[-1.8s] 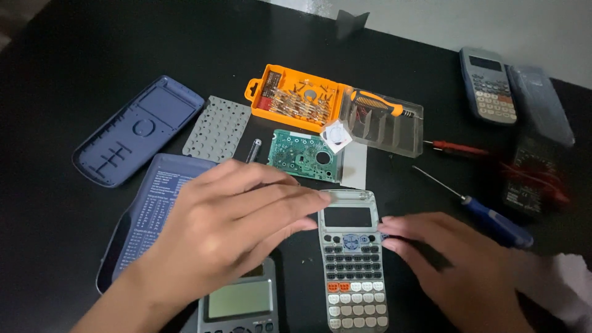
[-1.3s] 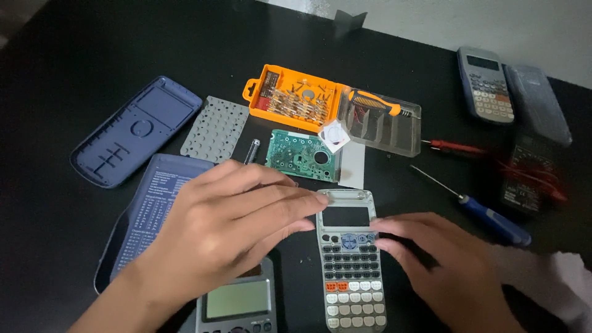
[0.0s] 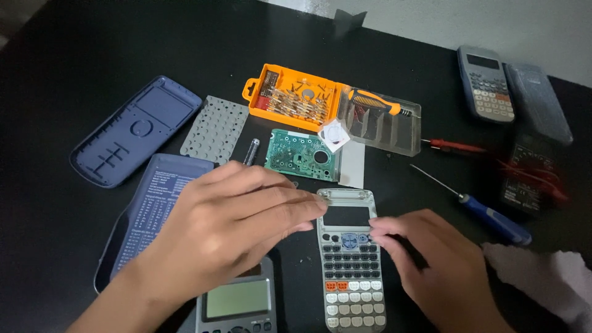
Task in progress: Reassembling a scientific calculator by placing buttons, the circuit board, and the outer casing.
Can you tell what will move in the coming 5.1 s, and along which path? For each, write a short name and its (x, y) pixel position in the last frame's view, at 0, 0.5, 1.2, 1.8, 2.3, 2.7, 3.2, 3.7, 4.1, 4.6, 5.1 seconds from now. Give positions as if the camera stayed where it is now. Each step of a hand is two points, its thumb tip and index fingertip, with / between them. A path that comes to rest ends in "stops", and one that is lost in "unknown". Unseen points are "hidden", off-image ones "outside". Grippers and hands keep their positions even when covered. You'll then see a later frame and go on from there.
small blue button: hidden hidden (293, 185) (295, 189) (302, 195) (361, 246) (362, 249) (366, 244) (337, 238) (329, 218) (329, 218)
left hand: (312, 224)/(322, 207) (310, 224)/(322, 206) (283, 197)/(293, 150) (286, 199)/(301, 175) (293, 199)/(309, 187) (359, 260)/(372, 228) (357, 268)/(373, 238) (341, 251)/(360, 235) (281, 219)/(312, 204) (276, 220)/(313, 206) (279, 228)/(314, 210)
right hand: (383, 236)/(372, 224) (383, 242)/(375, 223) (378, 236)/(376, 225) (385, 236)/(381, 212) (374, 236)/(370, 227) (366, 247)/(365, 237) (362, 253)/(360, 243) (367, 251)/(361, 241) (339, 247)/(339, 229) (340, 244)/(341, 226) (344, 231)/(341, 209)

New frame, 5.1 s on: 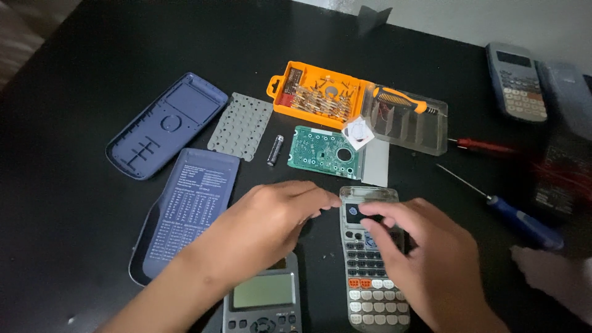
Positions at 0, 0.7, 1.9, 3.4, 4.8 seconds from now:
small blue button: (352, 211) (351, 216) (354, 218) (362, 234) (361, 245)
small blue button: (320, 203) (320, 203) (320, 203) (320, 203) (328, 212)
left hand: (302, 222)/(338, 205) (302, 218)/(339, 194) (312, 209)/(331, 196) (310, 211)/(330, 195) (322, 221)/(334, 206)
right hand: (366, 227)/(363, 205) (360, 223)/(357, 211) (380, 223)/(369, 204) (370, 236)/(360, 219) (416, 206)/(415, 202)

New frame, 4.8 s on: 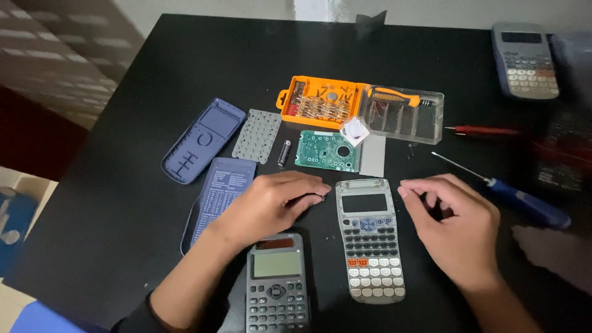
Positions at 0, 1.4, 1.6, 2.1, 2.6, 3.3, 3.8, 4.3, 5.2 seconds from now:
small blue button: (324, 197) (346, 230) (345, 229) (338, 217) (345, 229) stops
left hand: (319, 205)/(328, 192) (345, 235)/(358, 214) (344, 233)/(356, 211) (349, 224)/(356, 204) (347, 222)/(359, 201) (352, 249)/(361, 203) (331, 217)/(353, 202) (326, 210)/(350, 208) (326, 205)/(353, 192)
right hand: (405, 189)/(402, 184) (399, 195)/(397, 187) (399, 195)/(398, 185) (400, 193)/(397, 187) (396, 198)/(391, 189) (396, 327)/(380, 197) (394, 311)/(376, 205) (394, 314)/(373, 214) (396, 305)/(379, 208)

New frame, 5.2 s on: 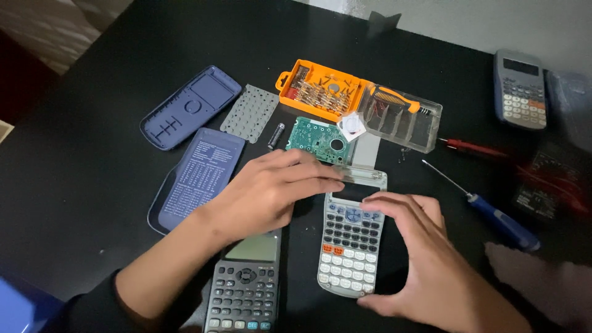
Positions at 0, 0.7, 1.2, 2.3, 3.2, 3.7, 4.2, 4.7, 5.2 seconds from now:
small white square piece: (351, 127) (351, 127) (351, 127) (351, 127) (351, 127) (352, 125) (410, 163) (403, 157) (401, 157)
left hand: (310, 195)/(340, 185) (228, 132)/(271, 111) (212, 111)/(222, 86) (256, 138)/(258, 119) (226, 103)/(237, 85) (222, 96)/(237, 87) (219, 94)/(234, 85) (227, 107)/(238, 89) (224, 102)/(240, 98)
right hand: (362, 306)/(361, 207) (350, 286)/(349, 209) (351, 284)/(345, 216) (357, 275)/(350, 209) (386, 194)/(386, 171) (347, 138)/(353, 111) (416, 167)/(419, 149) (401, 173)/(412, 143) (403, 171)/(411, 146)

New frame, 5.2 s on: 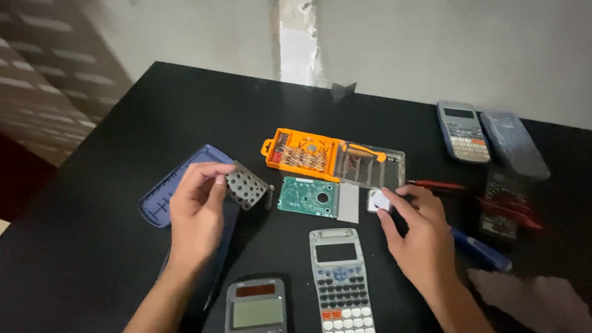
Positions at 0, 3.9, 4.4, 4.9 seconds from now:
gray rubber keypad membrane: (244, 186) hidden hidden (361, 310)
small white square piece: (379, 201) (383, 220) stops
white tissue: (527, 302) outside outside outside
right hand: (383, 213)/(385, 190) outside outside (435, 318)/(412, 288)

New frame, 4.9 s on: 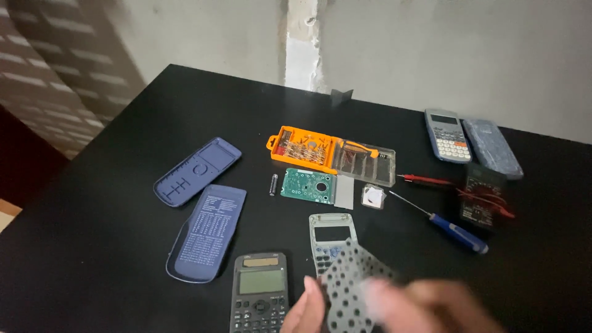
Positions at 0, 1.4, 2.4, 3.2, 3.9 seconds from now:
gray rubber keypad membrane: (353, 287) (353, 205) (342, 189) (355, 190) (350, 195)
white tissue: (372, 296) (364, 182) (344, 219) (353, 234) (389, 227)
left hand: (315, 261)/(341, 263) (325, 164)/(361, 165) (314, 163)/(352, 161) (321, 174)/(354, 168) (359, 184)/(357, 166)
right hand: (416, 279)/(398, 256) (350, 191)/(345, 177) (367, 200)/(366, 200) (340, 218)/(334, 206) (383, 162)/(376, 147)

